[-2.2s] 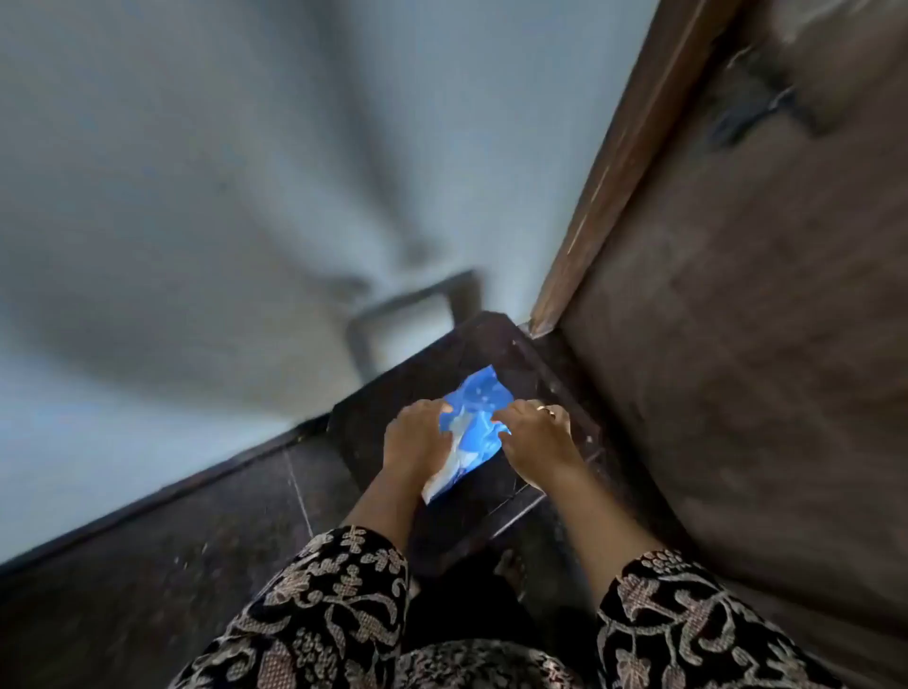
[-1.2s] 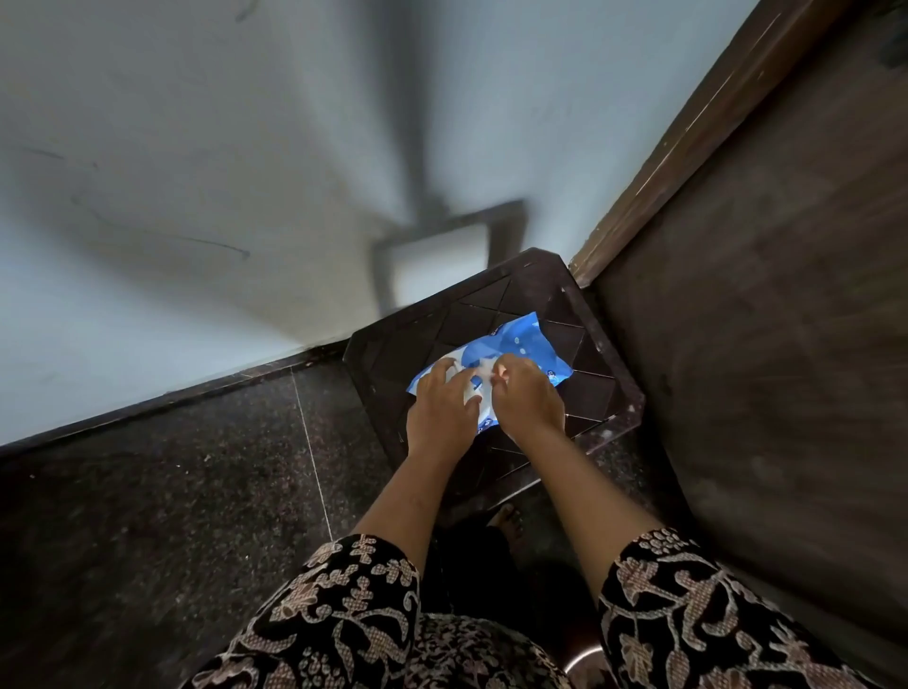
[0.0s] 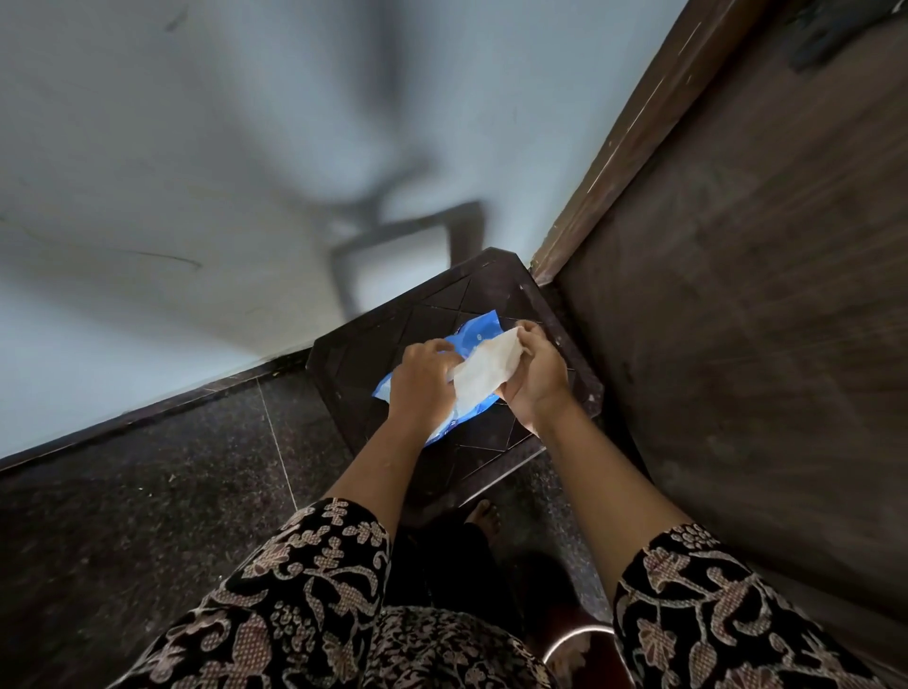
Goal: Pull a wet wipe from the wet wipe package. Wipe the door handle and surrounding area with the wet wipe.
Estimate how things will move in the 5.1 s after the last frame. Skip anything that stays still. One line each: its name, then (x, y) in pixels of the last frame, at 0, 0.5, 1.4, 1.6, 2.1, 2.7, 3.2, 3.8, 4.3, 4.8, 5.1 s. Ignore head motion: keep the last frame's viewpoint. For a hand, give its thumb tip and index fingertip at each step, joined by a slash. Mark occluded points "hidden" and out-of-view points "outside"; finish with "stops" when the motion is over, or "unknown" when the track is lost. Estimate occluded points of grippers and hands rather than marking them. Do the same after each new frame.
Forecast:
blue and white wet wipe package: (451, 375) (483, 377) (483, 377) (483, 377) (483, 377) hidden hidden hidden hidden hidden hidden
white wet wipe: (487, 369) (502, 317) (858, 148) outside outside hidden outside outside outside outside outside
left hand: (450, 369)/(456, 347) (443, 301)/(461, 315) (773, 162)/outside outside unknown
right hand: (515, 336)/(511, 331) (562, 285)/(568, 316) (795, 226)/outside outside unknown

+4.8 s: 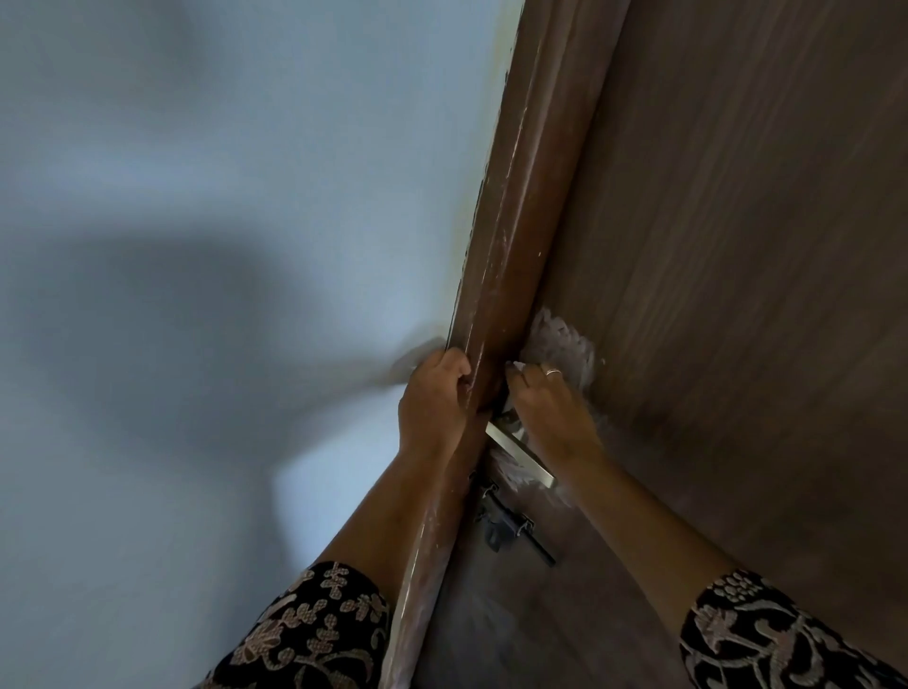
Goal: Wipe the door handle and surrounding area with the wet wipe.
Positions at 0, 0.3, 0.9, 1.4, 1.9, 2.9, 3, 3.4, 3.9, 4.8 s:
white wet wipe: (519, 369) (522, 380) (514, 388) (533, 372) (528, 383) (522, 382) (522, 382) (524, 381) (518, 383) (486, 422)
left hand: (466, 376)/(470, 377) (460, 371)/(468, 377) (474, 379)/(465, 323) stops
right hand: (529, 415)/(516, 387) (533, 411)/(523, 397) (511, 449)/(510, 438) (536, 429)/(528, 407) (537, 428)/(534, 417) (507, 420)/(504, 419) (519, 401)/(512, 398) (533, 425)/(525, 419) (517, 430)/(512, 417) (496, 437)/(474, 433)

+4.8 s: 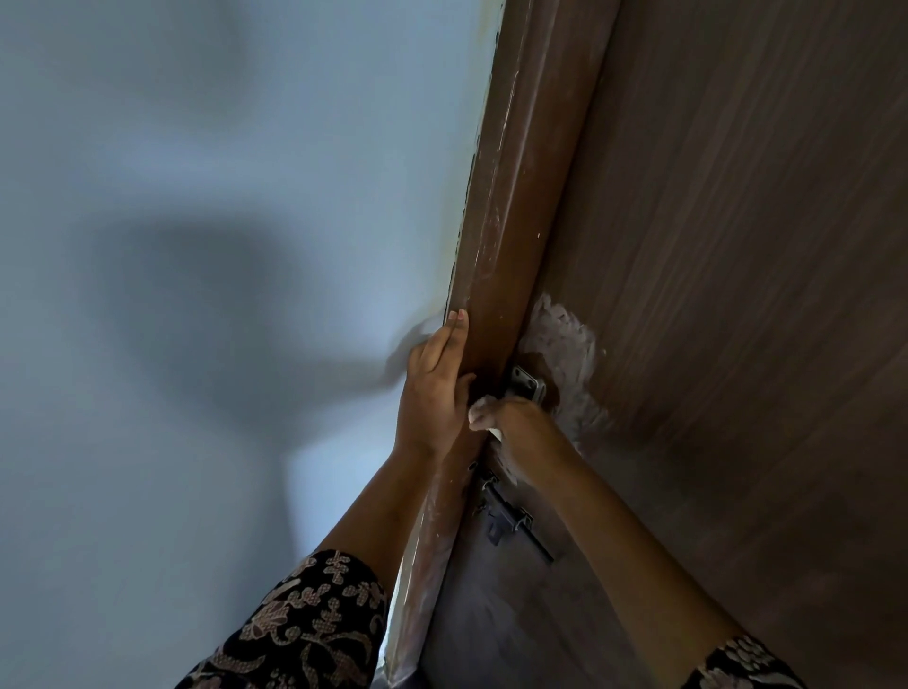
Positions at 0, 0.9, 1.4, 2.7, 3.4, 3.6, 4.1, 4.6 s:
white wet wipe: (484, 413) (488, 423) hidden (536, 483) (525, 464) (522, 459) (514, 445) (540, 503)
left hand: (465, 376)/(456, 315) (465, 375)/(457, 313) (462, 376)/(456, 317) (455, 458)/(461, 427) (463, 446)/(471, 432) (463, 452)/(475, 434) (466, 460)/(476, 447) (477, 466)/(493, 457)
right hand: (493, 429)/(471, 424) (504, 464)/(498, 470) (513, 487)/(510, 482) (535, 465)/(539, 453) (513, 479)/(516, 440) (508, 445)/(503, 413) (528, 456)/(513, 431) (523, 457)/(513, 467)

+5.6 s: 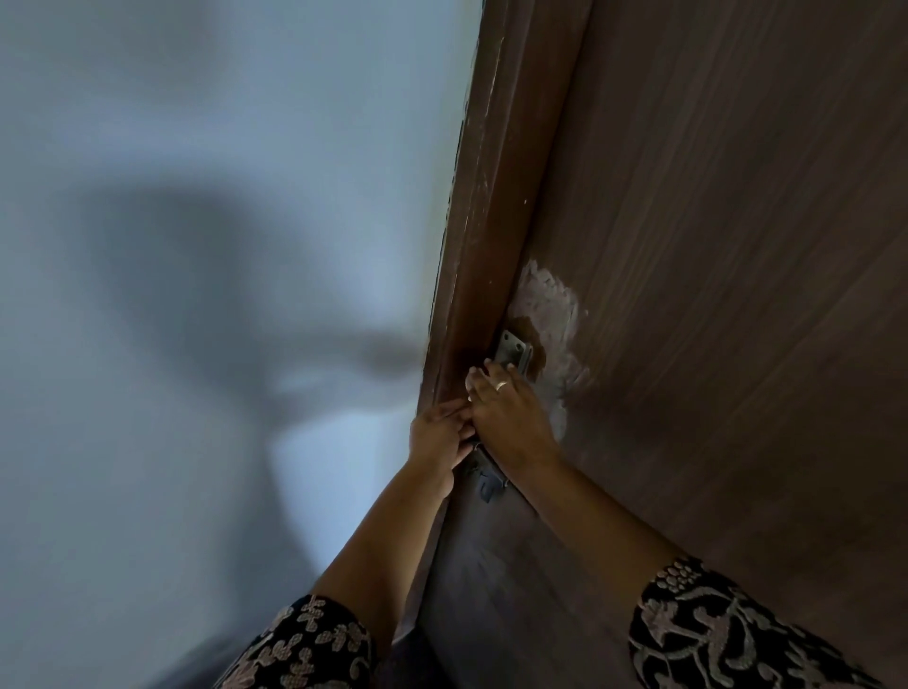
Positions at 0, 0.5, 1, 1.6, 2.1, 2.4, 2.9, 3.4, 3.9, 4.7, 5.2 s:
white wet wipe: (475, 378) hidden hidden hidden hidden hidden (467, 409) (487, 398) (485, 391) (483, 379) (478, 382)
left hand: (457, 416)/(473, 403) (463, 430)/(473, 418) (474, 426)/(481, 414) (454, 426)/(460, 413) (431, 431)/(435, 419) (452, 424)/(463, 410) (463, 413)/(455, 411) (482, 408)/(486, 397) (485, 418)/(499, 406) (479, 401)/(485, 379) (480, 405)/(496, 399)
right hand: (486, 423)/(477, 395) (503, 388)/(505, 385) (492, 370)/(483, 340) (484, 358)/(487, 352) (506, 380)/(504, 379) (501, 361)/(494, 357) (504, 373)/(493, 364) (530, 369)/(525, 347) (530, 379)/(523, 360) (520, 399)/(508, 386) (520, 403)/(512, 388)

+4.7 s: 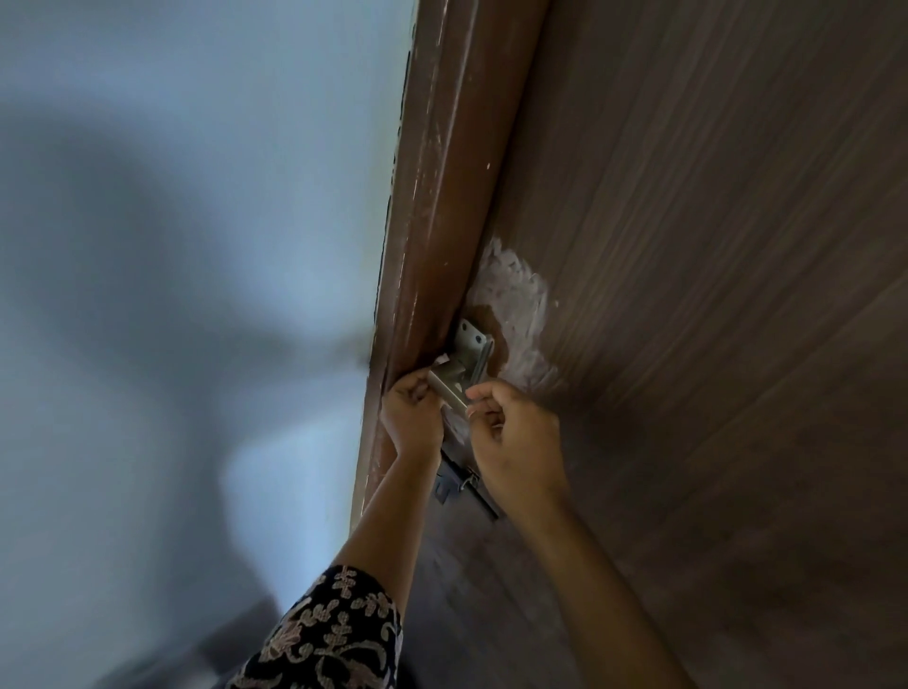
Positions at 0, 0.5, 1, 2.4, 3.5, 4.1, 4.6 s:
white wet wipe: (438, 372) (431, 379) (421, 387) (466, 383) (489, 315) (497, 246) (487, 260)
left hand: (434, 397)/(441, 373) (435, 403)/(453, 397) (424, 418)/(429, 399) (428, 421)/(442, 400) (444, 337)/(437, 326) (412, 346)/(425, 333) (426, 346)/(435, 333)
right hand: (477, 404)/(464, 387) (478, 408)/(469, 390) (426, 409)/(408, 373) (471, 376)/(484, 373) (521, 290)/(525, 284) (464, 325)/(484, 254) (441, 345)/(466, 268)

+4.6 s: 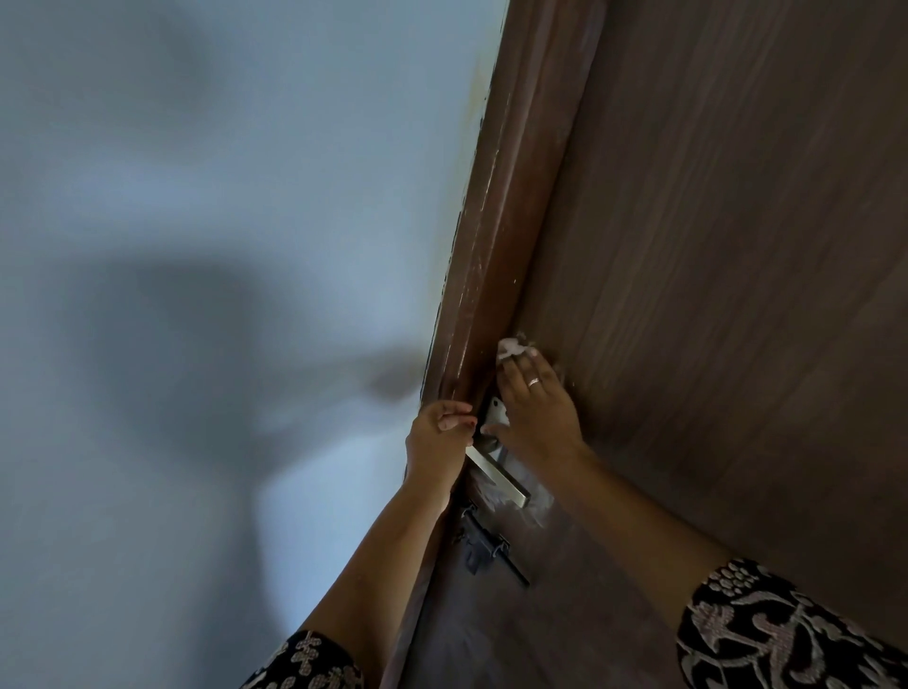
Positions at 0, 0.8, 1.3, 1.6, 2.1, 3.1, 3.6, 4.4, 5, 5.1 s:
white wet wipe: (514, 349) (518, 331) (538, 349) (536, 396) (538, 432) (527, 443) (512, 461) (524, 436) (470, 473) (470, 467)
left hand: (466, 419)/(474, 408) (462, 417)/(467, 405) (453, 446)/(468, 429) (454, 454)/(471, 436) (464, 474)/(482, 460) (454, 484)/(467, 452) (464, 494)/(480, 461) (432, 498)/(443, 474) (424, 525)/(440, 498) (417, 527)/(434, 497)
right hand: (478, 418)/(497, 355) (496, 393)/(497, 327) (517, 420)/(524, 347) (527, 450)/(516, 395) (518, 506)/(533, 438) (503, 535)/(525, 476) (496, 532)/(503, 460) (506, 508)/(513, 444) (453, 547)/(474, 473) (453, 548)/(471, 475)

